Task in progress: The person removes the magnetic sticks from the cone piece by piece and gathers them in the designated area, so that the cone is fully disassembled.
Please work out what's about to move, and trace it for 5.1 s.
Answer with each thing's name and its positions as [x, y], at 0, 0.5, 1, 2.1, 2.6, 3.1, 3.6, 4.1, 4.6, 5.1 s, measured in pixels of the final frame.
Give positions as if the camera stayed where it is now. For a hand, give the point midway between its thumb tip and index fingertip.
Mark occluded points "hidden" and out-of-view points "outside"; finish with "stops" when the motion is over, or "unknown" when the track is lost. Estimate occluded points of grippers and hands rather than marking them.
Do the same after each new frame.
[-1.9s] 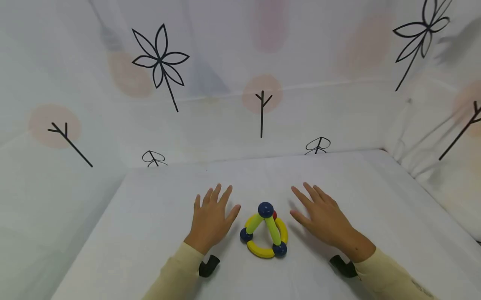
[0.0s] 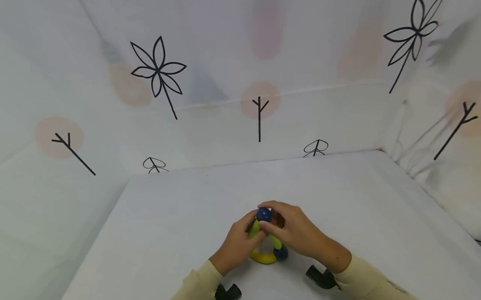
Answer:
blue magnetic ball: [264, 216] [261, 218] [262, 215] [265, 214] [281, 204] [280, 216] [276, 216] stops
lime green straight stick: [255, 229] [252, 230] [251, 227] [250, 230] [249, 230] [249, 229] [248, 228] [248, 229] [247, 230] [241, 230]
lime green straight stick: [274, 239] [274, 239] [274, 239] [268, 238] [267, 236] [267, 235] [266, 234] [266, 235] [265, 234] [273, 234]
left hand: [276, 219] [276, 220] [274, 219] [275, 219] [275, 219] [275, 218] [274, 218] [273, 220] [265, 225] [253, 237]
right hand: [265, 218] [263, 221] [264, 217] [270, 212] [285, 205] [286, 217] [286, 211] [280, 217] [276, 233] [280, 243]

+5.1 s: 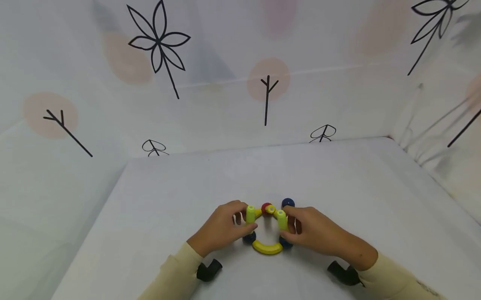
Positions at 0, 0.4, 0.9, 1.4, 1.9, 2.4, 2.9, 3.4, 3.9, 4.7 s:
lime green straight stick: [250, 218] [233, 224] [229, 236] [230, 236] [234, 239] stops
lime green straight stick: [283, 223] [300, 227] [305, 239] [305, 241] [311, 244] stops
yellow straight stick: [271, 209] [271, 209] [271, 209] [271, 209] [271, 209] [271, 211] [275, 204] [283, 190] [316, 174] [309, 194]
left hand: [261, 225] [246, 230] [240, 240] [245, 237] [271, 210] [276, 213] stops
right hand: [289, 231] [300, 234] [309, 243] [307, 247] [279, 213] [275, 216] [279, 210] [287, 193] [318, 171] [314, 193]

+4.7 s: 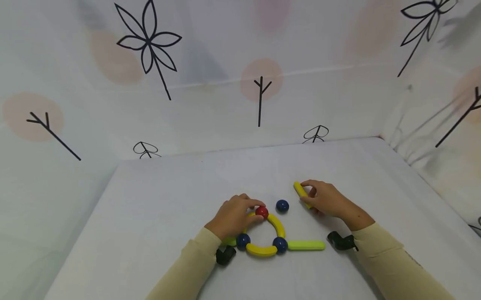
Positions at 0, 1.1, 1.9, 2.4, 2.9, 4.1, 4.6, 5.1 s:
lime green straight stick: [306, 246] [303, 246] [299, 247] [299, 247] [299, 246] [304, 204] [315, 189] [314, 193]
left hand: [271, 215] [287, 239] [288, 248] stops
right hand: [308, 194] [302, 244] [301, 252] [300, 253] [302, 251] [306, 200] [321, 187] [322, 192]

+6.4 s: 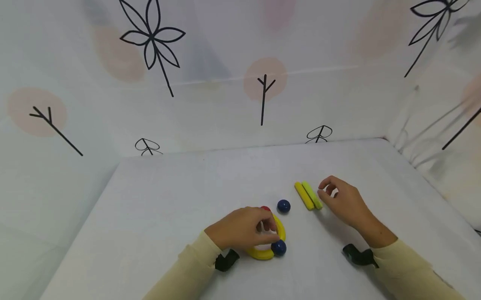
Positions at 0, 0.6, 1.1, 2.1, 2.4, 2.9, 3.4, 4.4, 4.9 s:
lime green straight stick: [208, 236] [208, 236] [211, 214] [230, 203] [242, 203] [248, 209] [248, 211] [292, 175] [318, 180]
blue magnetic ball: hidden [242, 239] [241, 233] [236, 222] [238, 222] stops
blue magnetic ball: [279, 247] [279, 247] [267, 258] [241, 262] [232, 261] [226, 259] stops
red magnetic ball: [265, 210] [265, 210] [271, 220] [266, 233] [267, 246] [264, 255] stops
yellow curved stick: [260, 254] [260, 254] [247, 253] [228, 245] [227, 244] stops
yellow curved stick: [280, 227] [277, 225] [278, 237] [261, 258] [254, 265] [247, 269] stops
yellow curved stick: hidden [251, 217] [256, 217] [251, 222] [258, 228] [259, 233] stops
left hand: [282, 238] [250, 224] [256, 219] [240, 225] [246, 226] [250, 226] stops
right hand: [324, 193] [287, 239] [280, 259] [266, 236] [261, 213] [255, 210] [255, 210] [295, 183] [321, 180]

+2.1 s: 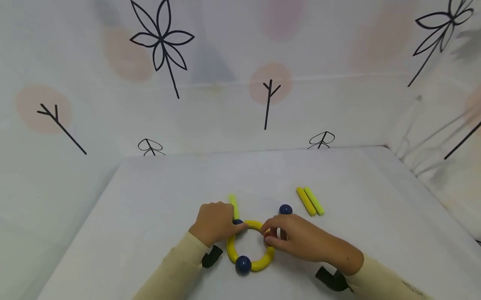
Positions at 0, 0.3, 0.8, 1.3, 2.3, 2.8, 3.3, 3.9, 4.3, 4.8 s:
lime green straight stick: [234, 206] [245, 205] [251, 212] [251, 214] [296, 179] [321, 185] [317, 195] stops
blue magnetic ball: [238, 225] [240, 224] [243, 225] [243, 225] [244, 226] [244, 226] [244, 226] [246, 225] [249, 225] [250, 225]
blue magnetic ball: [243, 265] [234, 264] [228, 262] [228, 262] [228, 262] [228, 262] [228, 262] [233, 261] [239, 262] [240, 263]
red magnetic ball: [269, 237] [270, 250] [266, 258] [266, 258] [266, 258] [266, 258] [266, 258] [270, 255] [276, 252] [277, 254]
yellow curved stick: [264, 262] [256, 269] [248, 273] [248, 273] [248, 273] [248, 273] [248, 273] [254, 270] [261, 269] [260, 270]
yellow curved stick: [254, 225] [260, 231] [261, 236] [261, 236] [261, 236] [261, 236] [261, 236] [264, 234] stops
left hand: [243, 228] [249, 229] [252, 229] [253, 230] [255, 230] [255, 230] [255, 230] [257, 228] [263, 228] [264, 229]
right hand: [268, 240] [263, 216] [257, 213] [258, 213] [298, 187] [323, 185] [324, 195] [324, 191] [288, 226] [275, 251]

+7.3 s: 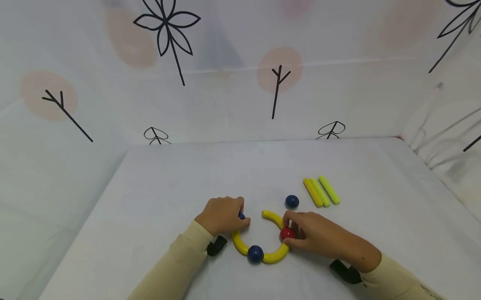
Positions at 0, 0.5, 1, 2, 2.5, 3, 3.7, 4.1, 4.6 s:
blue magnetic ball: [241, 217] [238, 225] [235, 234] [235, 234] [235, 234] [235, 234] [235, 234] [236, 234] [244, 266]
blue magnetic ball: [255, 254] [260, 251] [262, 256] [264, 261] [266, 264] [264, 262] [264, 262] [266, 261] [284, 269]
red magnetic ball: [287, 235] [290, 231] [289, 230] [285, 229] [287, 231] [286, 230] [286, 230] [286, 228] [280, 227]
yellow curved stick: [238, 242] [239, 247] [240, 253] [243, 256] [245, 259] [242, 256] [242, 256] [244, 256] [264, 281]
yellow curved stick: [277, 256] [281, 252] [283, 253] [284, 253] [286, 255] [284, 255] [284, 255] [284, 255] [292, 250]
yellow curved stick: [273, 217] [275, 213] [271, 217] [267, 218] [269, 221] [258, 199] [239, 192] [240, 193] hidden
left hand: [250, 220] [247, 223] [260, 213] [266, 223] [266, 225] [257, 209] [239, 200] [238, 200] [264, 206]

